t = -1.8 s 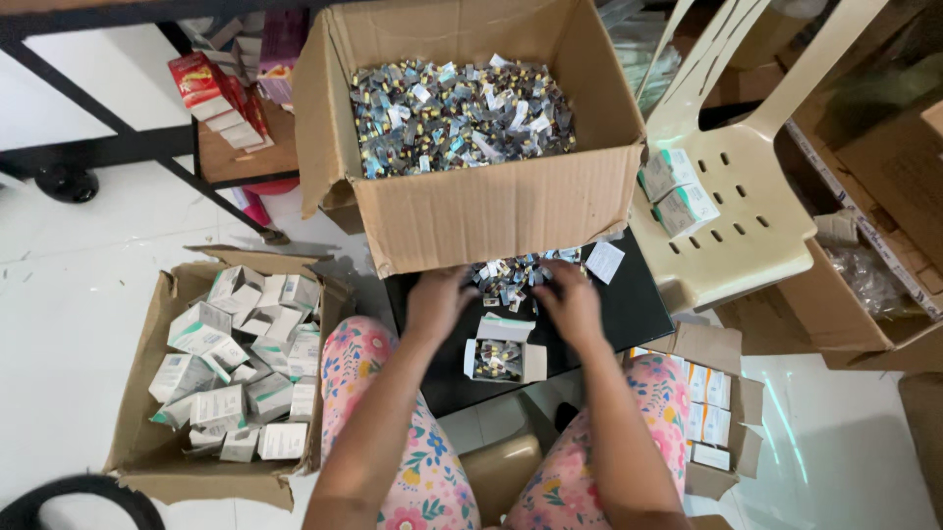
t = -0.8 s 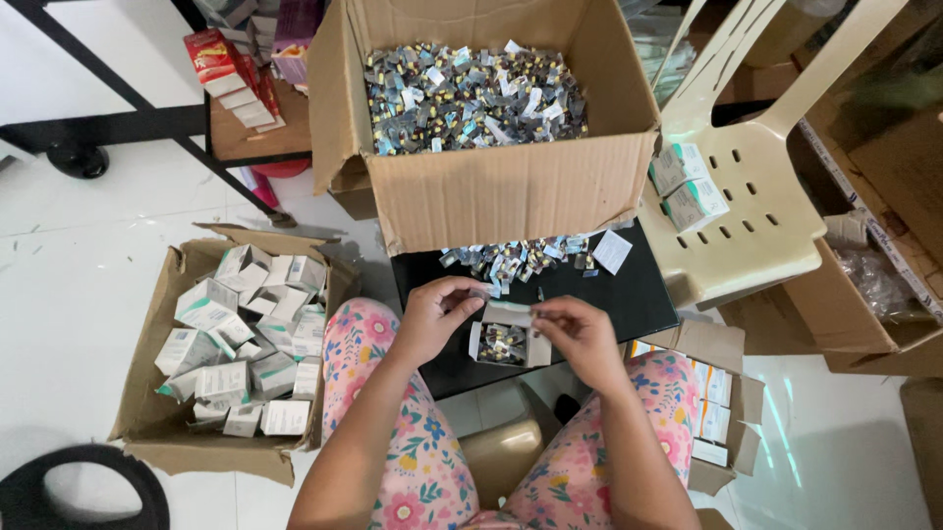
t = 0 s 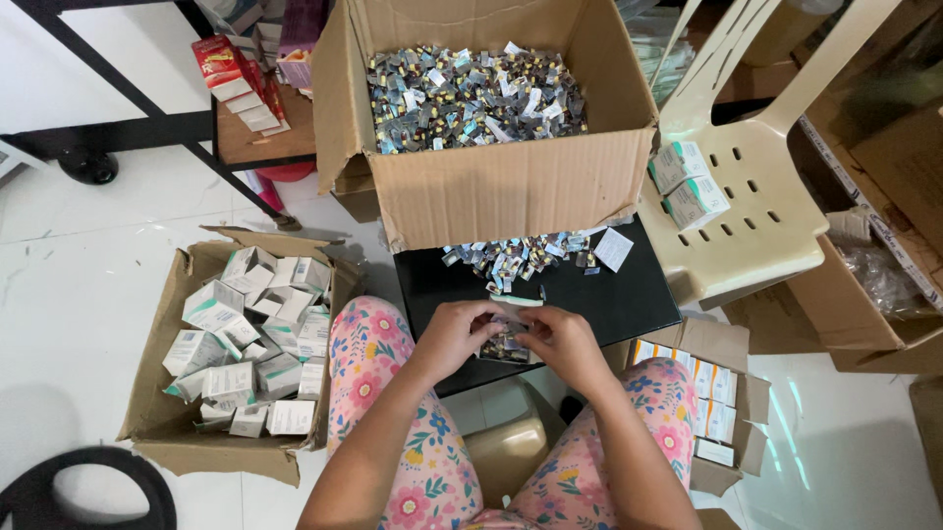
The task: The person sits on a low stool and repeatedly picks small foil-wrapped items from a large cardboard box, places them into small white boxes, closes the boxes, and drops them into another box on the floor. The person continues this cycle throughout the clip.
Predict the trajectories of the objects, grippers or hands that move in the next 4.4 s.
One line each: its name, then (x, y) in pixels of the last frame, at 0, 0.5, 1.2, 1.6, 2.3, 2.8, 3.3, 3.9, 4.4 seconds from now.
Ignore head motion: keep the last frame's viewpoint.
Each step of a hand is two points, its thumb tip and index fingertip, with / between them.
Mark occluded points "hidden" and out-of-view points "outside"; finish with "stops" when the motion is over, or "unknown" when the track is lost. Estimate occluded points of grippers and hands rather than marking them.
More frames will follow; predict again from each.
small white box with green stripe: (505, 339) (505, 339) (505, 339) (505, 339) (505, 339) (505, 339) (505, 336) (499, 321) (504, 317)
left hand: (502, 329)/(502, 316) (506, 337)/(502, 327) (510, 340)/(509, 325) (475, 277)/(473, 263) (478, 271)/(478, 267) (492, 330)/(491, 323) (486, 364)/(483, 291) (483, 346)/(466, 297) (488, 320)/(481, 298)
right hand: (521, 339)/(525, 316) (524, 329)/(522, 323) (547, 311)/(545, 304) (541, 302)/(549, 278) (552, 275)/(551, 271) (538, 326)/(540, 314) (540, 313)/(544, 306) (557, 310)/(554, 303) (521, 316)/(520, 306)

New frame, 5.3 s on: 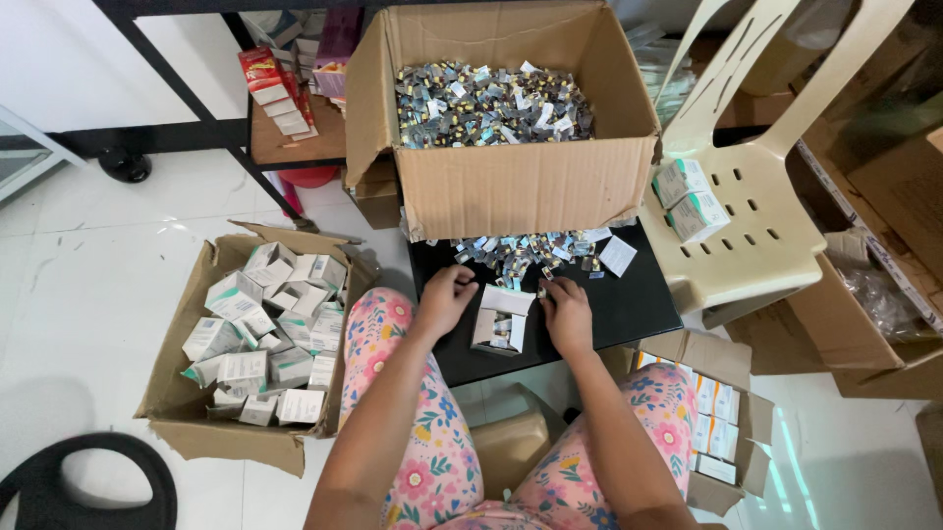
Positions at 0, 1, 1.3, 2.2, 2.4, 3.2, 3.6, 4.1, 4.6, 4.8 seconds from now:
small white box with green stripe: (501, 325) (507, 313) (511, 307) (511, 313) (508, 312) stops
left hand: (473, 284)/(467, 276) (494, 314)/(495, 303) (498, 324)/(502, 296) (501, 321)/(493, 301) (492, 319)/(484, 300) (497, 330)/(482, 276) (469, 307)/(472, 282) (475, 311)/(474, 287) (489, 323)/(485, 299) (484, 323)/(486, 299)
right hand: (545, 301)/(544, 284) (495, 328)/(493, 319) (500, 323)/(501, 314) (524, 307)/(552, 269) (520, 311)/(523, 285) (544, 314)/(550, 283) (540, 313)/(539, 298) (544, 309)/(542, 293) (524, 308)/(525, 296) (522, 326)/(524, 313)

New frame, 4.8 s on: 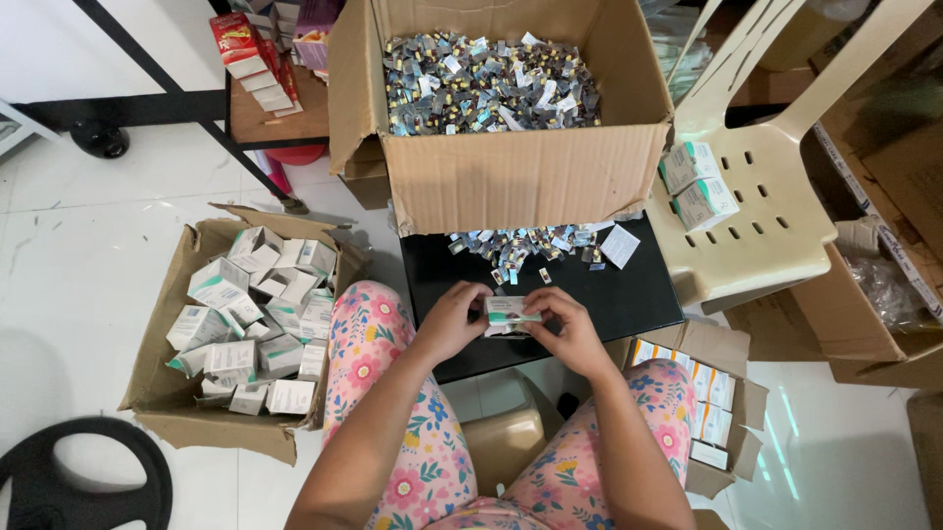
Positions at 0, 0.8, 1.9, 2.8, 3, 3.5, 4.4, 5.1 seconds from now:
small white box with green stripe: (508, 317) (509, 318) (512, 316) (508, 316) (508, 320) (748, 253) hidden hidden
left hand: (487, 322)/(490, 296) (479, 307)/(481, 279) (491, 321)/(486, 300) (489, 330)/(489, 299) (497, 356)/(501, 308) (524, 325)/(522, 279) (449, 253)/(451, 235) (285, 333)/(254, 330)
right hand: (528, 326)/(531, 314) (546, 287)/(543, 281) (535, 314)/(534, 303) (526, 346)/(523, 331) (524, 352)/(524, 333) (734, 266)/(758, 258) (454, 272)/(451, 256) (304, 313)/(296, 282)

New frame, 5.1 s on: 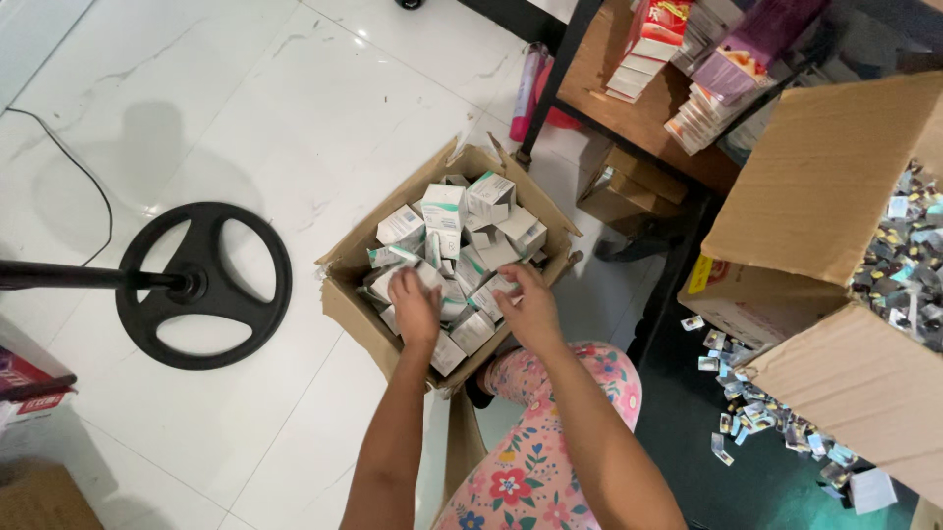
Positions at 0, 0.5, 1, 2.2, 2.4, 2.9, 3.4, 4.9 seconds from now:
small white box with green stripe: (424, 280) (493, 306) (712, 442) (706, 458) (694, 453) (682, 449) (676, 453) (671, 417)
left hand: (439, 289)/(416, 271) (481, 339)/(485, 337) (681, 474)/(712, 447) (658, 469)/(675, 481) (656, 472)/(675, 487) (660, 474)/(685, 487) (653, 487)/(682, 492) (652, 459)/(650, 390)
right hand: (490, 295)/(500, 263) (537, 300)/(537, 275) (753, 465)/(784, 451) (709, 492)/(702, 470) (671, 481)/(668, 453) (651, 464)/(644, 432) (641, 480)/(636, 435) (686, 463)/(692, 435)

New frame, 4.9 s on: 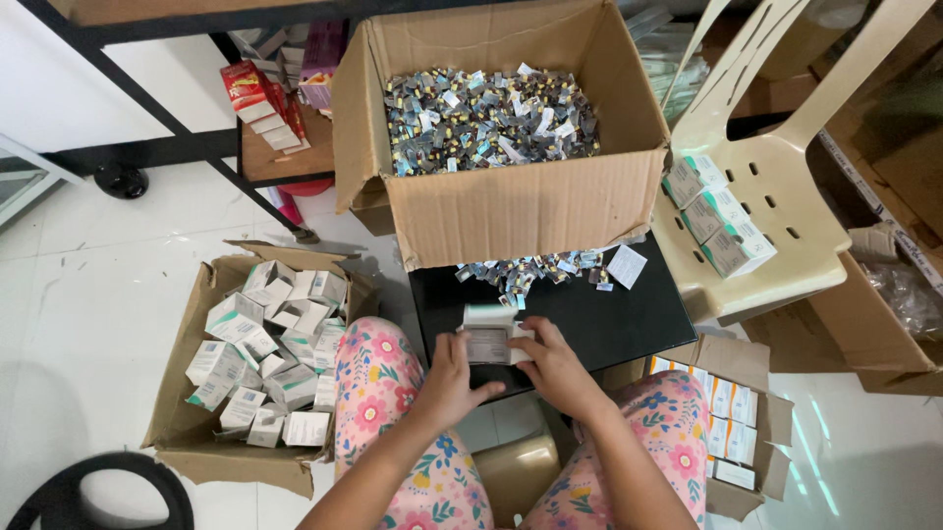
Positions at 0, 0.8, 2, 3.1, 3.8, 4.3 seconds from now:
handful of foil-wrapped items: hidden hidden (533, 87) (547, 265) (533, 279) (527, 278)
left hand: (498, 382)/(464, 330) (486, 141)/(460, 101) (523, 106)/(524, 84) (553, 236)/(545, 213) (529, 265)/(529, 250) (494, 319)/(486, 295)
right hand: (519, 368)/(509, 344) (576, 184)/(576, 153) (549, 91)/(552, 73) (548, 256)/(564, 239) (547, 259)/(552, 238) (558, 257)/(558, 247)

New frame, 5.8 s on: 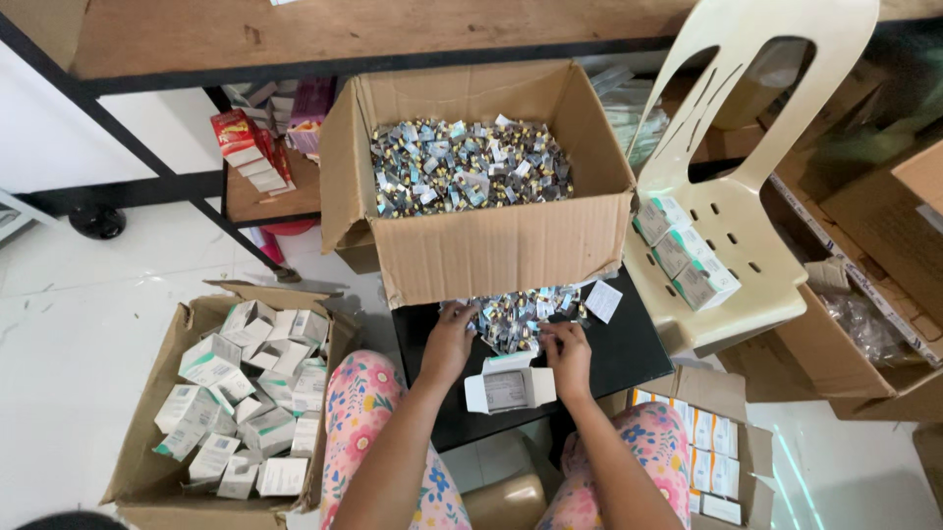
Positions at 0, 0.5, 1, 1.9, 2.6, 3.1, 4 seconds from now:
left hand: (472, 331)/(476, 306) (471, 350)/(463, 325) (494, 391)/(499, 379) (490, 359)/(497, 336) (475, 345)/(471, 334) (502, 392)/(503, 385) (470, 359)/(474, 341)
right hand: (546, 338)/(543, 328) (555, 345)/(555, 338) (526, 383)/(527, 371) (537, 350)/(535, 336) (561, 365)/(559, 350) (527, 389)/(525, 376) (545, 364)/(551, 357)

